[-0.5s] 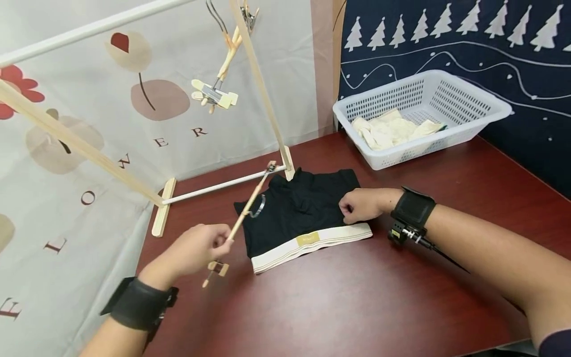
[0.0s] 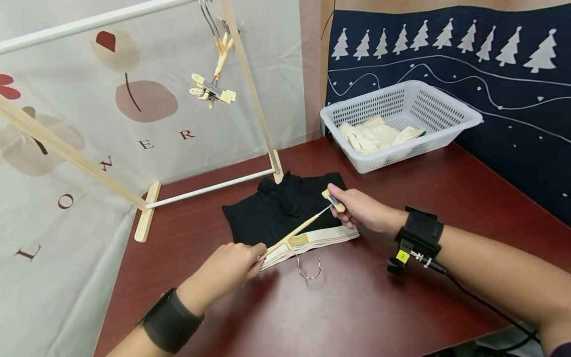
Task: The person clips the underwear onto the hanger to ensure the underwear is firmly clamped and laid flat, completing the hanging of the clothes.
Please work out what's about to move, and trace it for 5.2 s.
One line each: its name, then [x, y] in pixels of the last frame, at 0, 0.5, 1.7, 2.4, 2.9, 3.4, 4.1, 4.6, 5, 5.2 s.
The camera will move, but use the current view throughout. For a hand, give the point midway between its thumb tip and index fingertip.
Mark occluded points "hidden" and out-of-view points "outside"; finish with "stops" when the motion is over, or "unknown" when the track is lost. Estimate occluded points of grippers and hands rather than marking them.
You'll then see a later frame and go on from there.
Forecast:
black boxer briefs with cream waistband: [290, 212] [290, 212] [288, 198] [286, 196] [285, 194] [285, 193] [286, 191] [284, 213] [284, 213] [275, 211]
wooden clip hanger: [290, 238] [296, 254] [303, 262] [301, 262] [302, 261] [301, 260] [300, 259] [301, 261] [298, 259] [292, 262]
left hand: [255, 263] [273, 277] [354, 227] [346, 219] [340, 213] [343, 216] [350, 214] [316, 211] [270, 235] [254, 253]
right hand: [334, 204] [351, 233] [361, 249] [360, 249] [361, 245] [359, 243] [357, 243] [355, 239] [314, 249] [282, 271]

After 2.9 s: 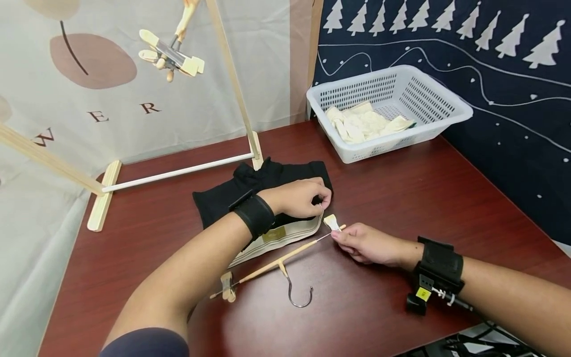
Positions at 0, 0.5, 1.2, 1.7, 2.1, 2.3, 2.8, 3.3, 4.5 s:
black boxer briefs with cream waistband: [264, 188] [265, 187] [265, 186] [262, 213] [262, 213] [252, 209] [240, 211] [245, 209] [246, 202]
wooden clip hanger: [280, 262] [279, 260] [278, 259] [280, 260] [277, 261] [269, 264] [274, 255] [276, 252] [272, 248]
left hand: [324, 209] [327, 213] [335, 211] [299, 207] [247, 232] [227, 252] [212, 263] [216, 265] [210, 256]
right hand: [344, 245] [343, 243] [341, 243] [339, 239] [294, 250] [259, 274] [232, 275] [226, 280] [227, 260]

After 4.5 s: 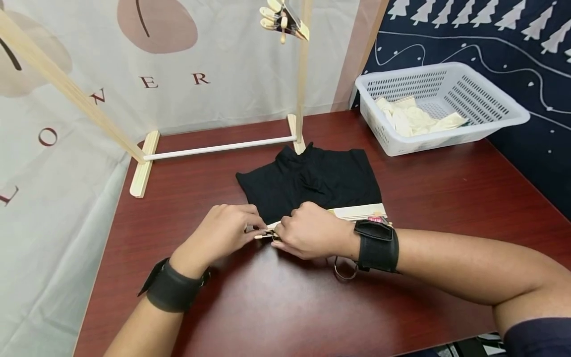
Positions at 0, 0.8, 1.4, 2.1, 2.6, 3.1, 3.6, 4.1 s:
black boxer briefs with cream waistband: [310, 185] [305, 181] [317, 194] [316, 193] [253, 198] [97, 86] [79, 91] [79, 96]
wooden clip hanger: [332, 233] [330, 238] [334, 241] [326, 237] [225, 170] outside outside outside
left hand: [265, 236] [264, 245] [289, 255] [284, 245] [185, 196] outside outside unknown
right hand: [286, 241] [295, 229] [309, 59] [302, 69] stops

